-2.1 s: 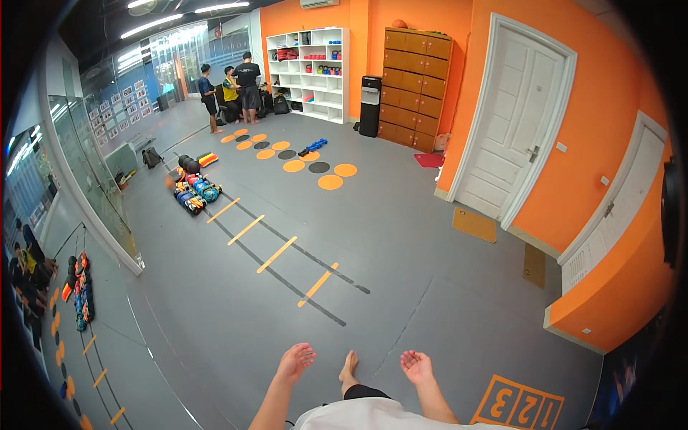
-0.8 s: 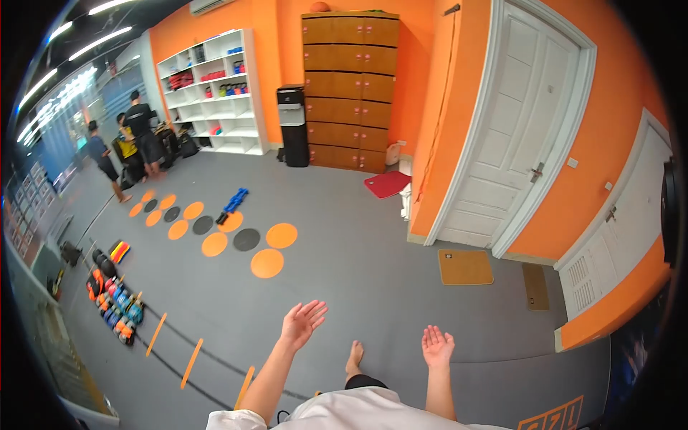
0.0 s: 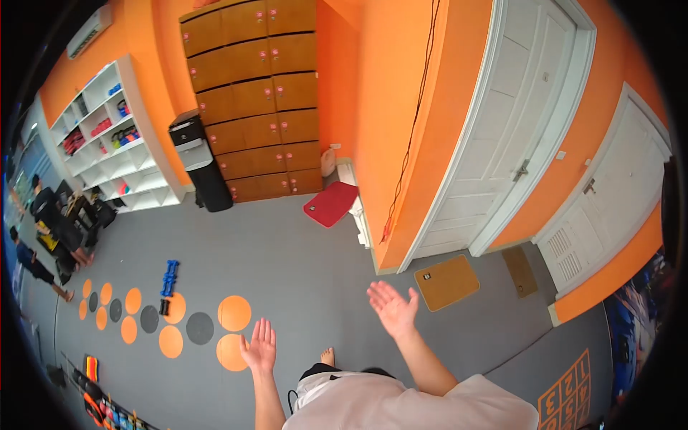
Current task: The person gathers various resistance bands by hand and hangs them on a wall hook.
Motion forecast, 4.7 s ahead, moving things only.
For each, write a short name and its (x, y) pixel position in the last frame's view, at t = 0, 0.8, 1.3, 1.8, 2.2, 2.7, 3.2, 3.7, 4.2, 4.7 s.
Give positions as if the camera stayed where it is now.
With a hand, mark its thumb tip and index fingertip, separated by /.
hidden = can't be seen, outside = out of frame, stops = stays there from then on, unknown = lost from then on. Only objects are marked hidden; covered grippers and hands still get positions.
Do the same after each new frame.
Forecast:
black jump rope with red handles: (415, 118) (415, 118) (442, 97) (445, 49) (372, 145) (324, 313) (414, 365) (476, 415) outside hidden
left hand: (240, 335)/(258, 321) (365, 177)/(377, 183) (406, 143)/(413, 141) (400, 150)/(403, 155) (386, 177)/(387, 179) (401, 261)/(405, 263) (467, 314)/(469, 318) (522, 359)/(522, 365) (554, 419)/(553, 423) unknown
right hand: (408, 290)/(378, 286) (418, 136)/(421, 129) (419, 83)/(422, 81) outside (303, 69)/(310, 73) (240, 367)/(241, 363) (369, 408)/(378, 402) outside outside unknown

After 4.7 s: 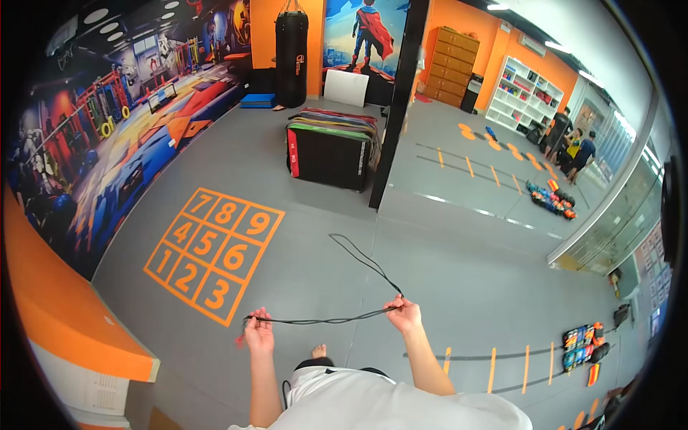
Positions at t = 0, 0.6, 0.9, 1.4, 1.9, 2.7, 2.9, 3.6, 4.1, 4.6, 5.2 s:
black jump rope with red handles: (344, 319) (341, 196) (332, 155) (316, 127) (319, 122) (329, 122) (328, 123) (340, 108) (340, 108) (340, 108) hidden
left hand: (252, 316)/(254, 314) (279, 199)/(281, 197) (282, 158)/(283, 157) (263, 143)/(267, 140) (258, 128)/(261, 125) (283, 127)/(285, 128) (283, 126)/(285, 128) (315, 109)/(316, 112) (348, 105)/(349, 109) (348, 139)/(348, 145) (405, 171)/(405, 179)
right hand: (401, 300)/(401, 297) (390, 207)/(390, 205) (375, 165)/(375, 163) (355, 131)/(354, 128) (365, 139)/(364, 139) (372, 136)/(371, 137) (367, 139)/(367, 142) (342, 128)/(342, 128) (325, 139)/(326, 140) (308, 167)/(312, 169) (359, 197)/(366, 200)

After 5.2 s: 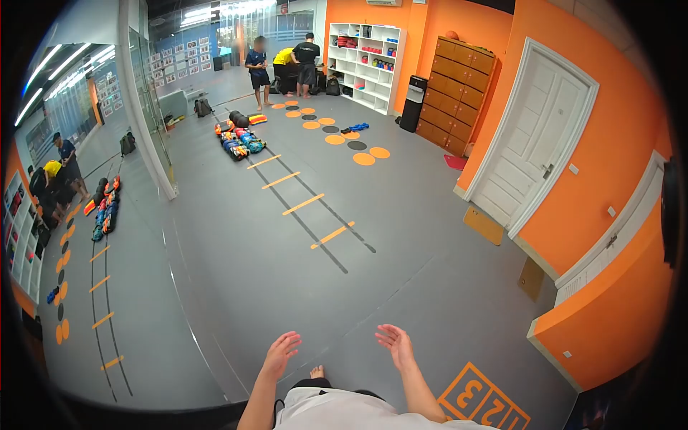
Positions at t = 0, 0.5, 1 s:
left hand: (288, 338)/(295, 334) (330, 259)/(334, 262) (314, 190)/(315, 193)
right hand: (398, 329)/(385, 327) (407, 271)/(397, 272) (384, 154)/(378, 156)

